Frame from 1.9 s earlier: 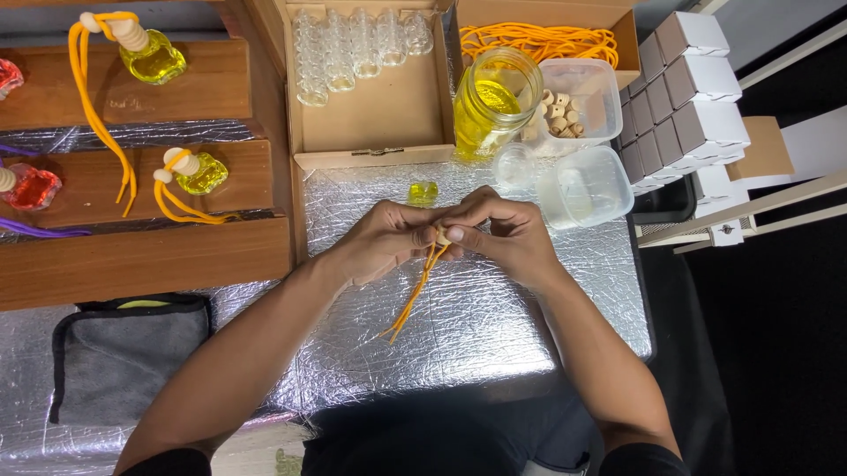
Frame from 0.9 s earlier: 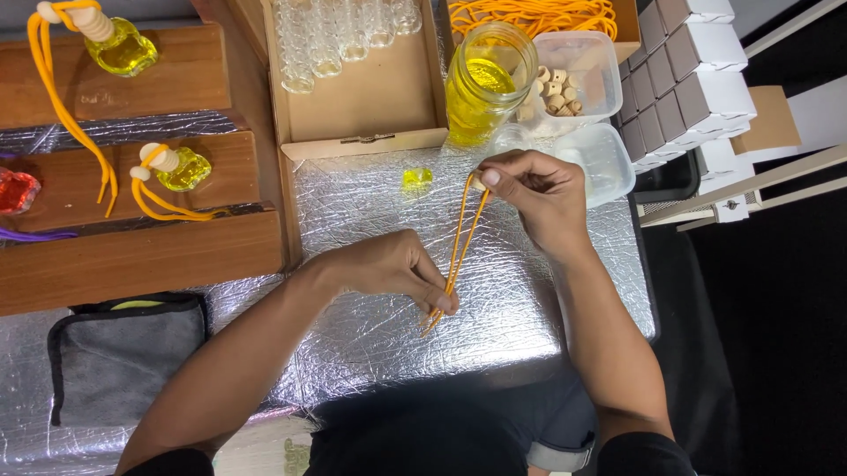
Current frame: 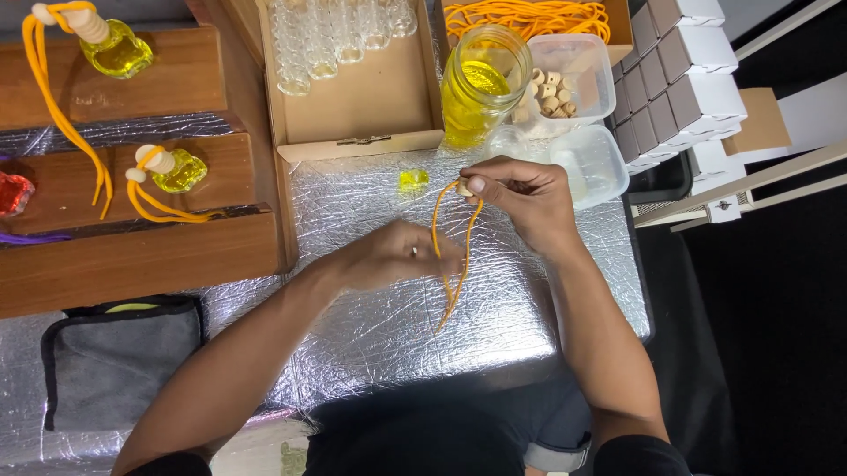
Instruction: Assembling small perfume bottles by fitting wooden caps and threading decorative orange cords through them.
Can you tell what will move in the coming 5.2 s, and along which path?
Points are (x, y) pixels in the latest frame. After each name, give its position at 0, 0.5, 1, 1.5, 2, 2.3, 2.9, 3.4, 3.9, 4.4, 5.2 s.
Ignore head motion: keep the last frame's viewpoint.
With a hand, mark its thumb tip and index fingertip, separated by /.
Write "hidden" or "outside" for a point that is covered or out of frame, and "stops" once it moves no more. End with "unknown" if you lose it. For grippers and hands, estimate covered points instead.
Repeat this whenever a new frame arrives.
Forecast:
small glass bottle of yellow perfume: (413, 180) (413, 180) (413, 180) (413, 180) (413, 180) (413, 180) (413, 180) (413, 180) (413, 180) (413, 180) (447, 233)
wooden bottle cap: (466, 188) (449, 201) (451, 197) (444, 219) (460, 200) (475, 181) (493, 170) (488, 167) (486, 172) (485, 177) (465, 183)
orange cord: (453, 251) (443, 256) (443, 253) (441, 267) (428, 250) (454, 238) (467, 238) (465, 241) (467, 243) (457, 215) (465, 233)
left hand: (461, 265)/(469, 266) (431, 208)/(441, 196) (431, 210)/(441, 190) (438, 217)/(445, 211) (443, 235)/(455, 240) (451, 263)/(460, 280) (452, 315)/(452, 313) (448, 338)/(449, 326) (450, 344)/(453, 327) (397, 175)/(401, 183) (448, 239)/(454, 229)
right hand: (468, 182)/(466, 171) (451, 198)/(447, 186) (455, 193)/(450, 183) (443, 217)/(438, 202) (464, 197)/(459, 184) (482, 177)/(476, 166) (497, 162)/(495, 153) (493, 162)/(492, 151) (491, 166)/(490, 156) (490, 171)/(487, 160) (470, 176)/(466, 165)

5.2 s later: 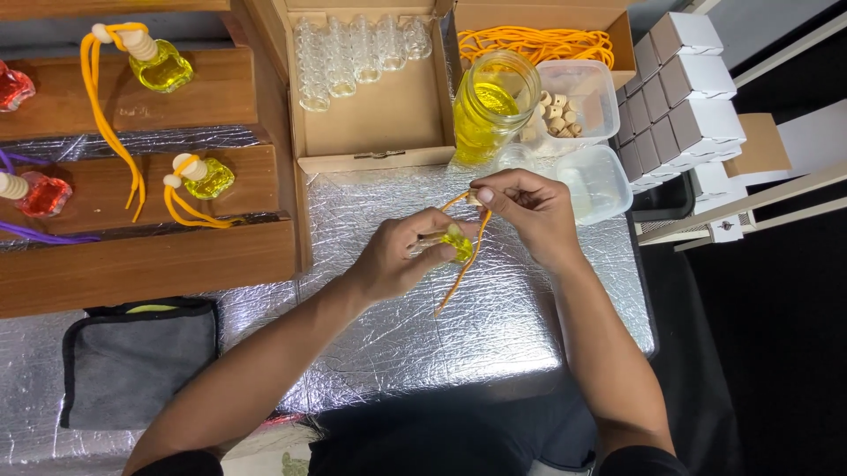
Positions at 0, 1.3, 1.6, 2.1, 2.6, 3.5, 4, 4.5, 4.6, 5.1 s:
small glass bottle of yellow perfume: (457, 245) (451, 223) (448, 216) (445, 216) (441, 215) (444, 213) (442, 215) (449, 214) stops
wooden bottle cap: (475, 197) (461, 207) (463, 202) (458, 198) (453, 197) (454, 198) (453, 200) (461, 199) stops
left hand: (458, 250)/(463, 240) (442, 219)/(460, 212) (451, 229)/(452, 204) (455, 233)/(437, 210) (460, 233)/(438, 206) (453, 227)/(446, 209) (452, 227)/(442, 213) (449, 231)/(450, 214) (447, 213)/(456, 214) (443, 214)/(456, 207)
right hand: (480, 190)/(476, 180) (466, 214)/(463, 193) (467, 210)/(465, 189) (460, 207)/(459, 187) (454, 205)/(453, 182) (451, 208)/(457, 180) (453, 207)/(452, 192) (460, 202)/(451, 189) (464, 198)/(451, 183) (457, 208)/(456, 195)

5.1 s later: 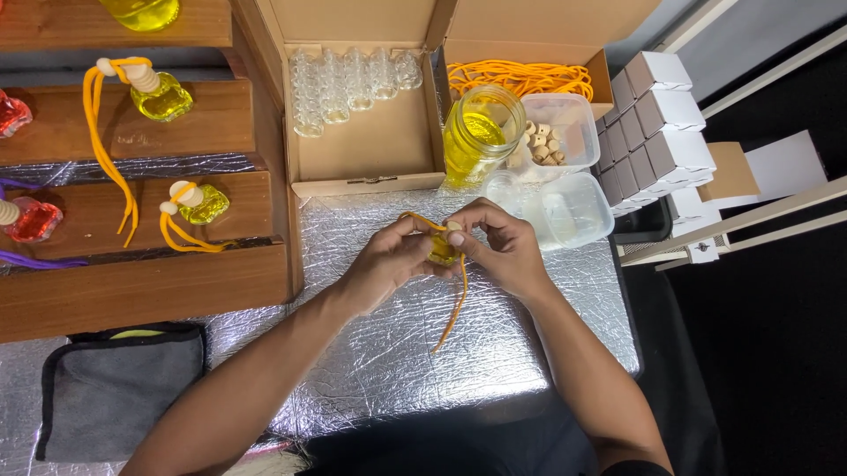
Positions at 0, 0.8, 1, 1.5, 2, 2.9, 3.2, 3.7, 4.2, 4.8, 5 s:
small glass bottle of yellow perfume: (443, 247) (447, 257) (448, 253) (442, 259) (445, 261) (441, 252) (443, 243) (436, 223) stops
wooden bottle cap: (454, 229) (457, 238) (456, 236) (451, 242) (453, 244) (450, 237) (456, 230) (442, 219) (447, 213) stops
orange cord: (463, 267) (464, 273) (462, 272) (459, 274) (458, 277) (456, 270) (459, 266) (449, 244) stops
left hand: (437, 243)/(448, 235) (438, 261)/(459, 252) (443, 265)/(452, 245) (438, 268)/(449, 246) (442, 271)/(452, 248) (444, 268)/(442, 247) (443, 262)/(443, 237) (379, 213)/(386, 183) (407, 230)/(422, 233) (423, 235)/(425, 236) (417, 223)/(422, 222)
right hand: (450, 237)/(448, 224) (453, 244)/(446, 230) (451, 242)/(447, 229) (447, 250)/(444, 236) (448, 254)/(444, 238) (446, 246)/(445, 230) (450, 239)/(449, 224) (437, 231)/(439, 210) (438, 286)/(435, 278) (448, 303)/(438, 293) (453, 268)/(451, 258)

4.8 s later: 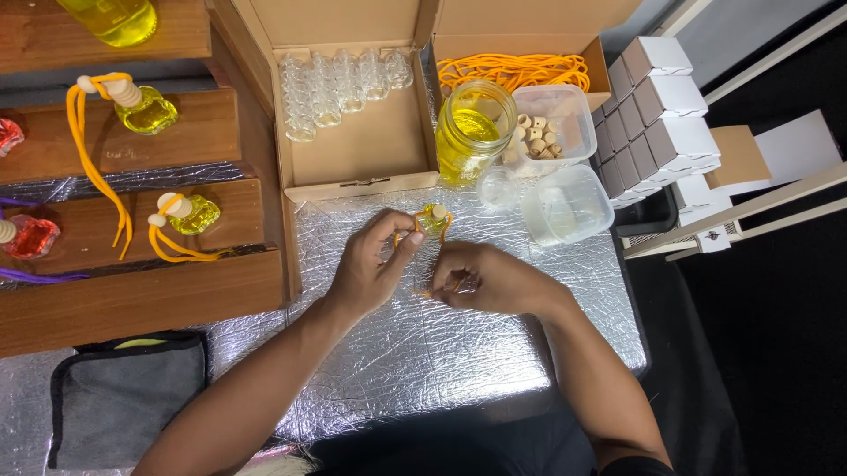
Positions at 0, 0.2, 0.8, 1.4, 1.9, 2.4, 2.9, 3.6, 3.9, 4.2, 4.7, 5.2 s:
orange cord: (441, 238) (441, 238) (423, 244) (434, 249) (439, 259) stops
left hand: (416, 235)/(418, 236) (408, 223)/(414, 222) (429, 242)/(431, 239) (425, 245)/(428, 243) (429, 260)/(435, 260) (428, 251)/(436, 256) (429, 253)/(437, 254) (430, 257)/(437, 255) (431, 257)/(436, 255) (430, 259)/(435, 256) (431, 262)/(436, 259) (431, 254)/(436, 253)
right hand: (443, 303)/(432, 293) (446, 267)/(444, 257) (433, 246)/(438, 241) (437, 244)/(437, 239) (437, 247)/(437, 244) (439, 242)/(436, 235) (440, 239)/(436, 235) (437, 247)/(437, 241) stops

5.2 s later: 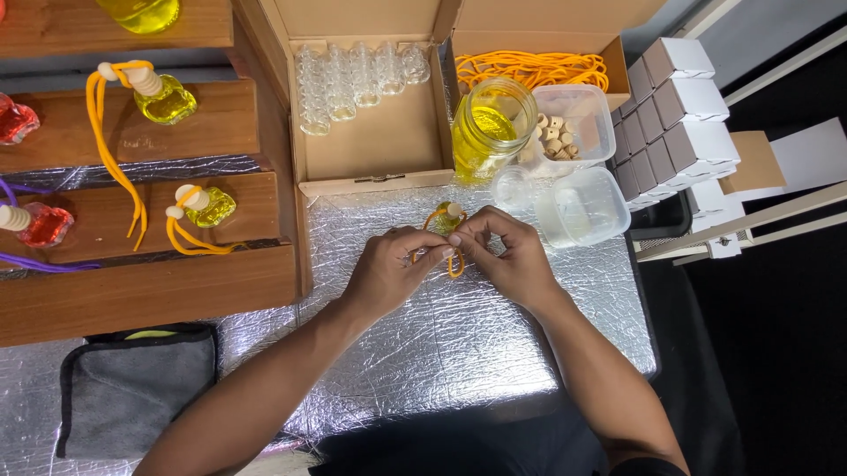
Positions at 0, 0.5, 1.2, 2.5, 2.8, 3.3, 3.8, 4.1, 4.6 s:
small round wooden bead: hidden hidden hidden hidden hidden (555, 157) (482, 229) (475, 235) (459, 232)
right hand: (452, 240)/(456, 241) (456, 238)/(460, 239) (574, 158)/(573, 145) (542, 147)/(523, 131) (524, 153)/(519, 137) (560, 175)/(556, 158) (479, 242)/(478, 221) (475, 245)/(473, 224) (460, 244)/(456, 225)

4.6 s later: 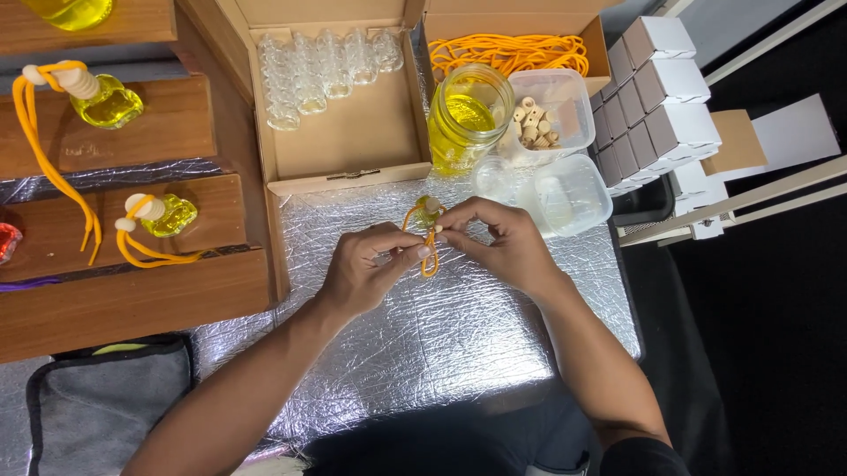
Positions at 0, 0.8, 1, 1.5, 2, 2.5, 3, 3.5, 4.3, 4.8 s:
orange cord: (429, 249) (428, 258) (426, 259) (424, 259) (428, 261) (426, 263) (432, 260) (456, 232) (501, 245) (437, 290)
small round wooden bead: (438, 227) (433, 242) (434, 240) (433, 243) (431, 242) (432, 245) (430, 241) (444, 238) (440, 225) (434, 217)
left hand: (422, 252)/(431, 252) (423, 260)/(430, 263) (420, 258)/(427, 265) (420, 258)/(425, 266) (424, 254)/(426, 260) (423, 253)/(425, 256) (425, 249)/(428, 241) (439, 246)/(442, 240) (434, 226)/(435, 228) (425, 224)/(435, 219)
right hand: (440, 239)/(434, 220) (438, 247)/(426, 234) (439, 249)/(431, 233) (436, 255)/(430, 238) (435, 252)/(424, 232) (437, 245)/(432, 238) (435, 242)/(434, 241) (479, 213)/(476, 214) (567, 244)/(562, 244) (448, 360)/(442, 364)

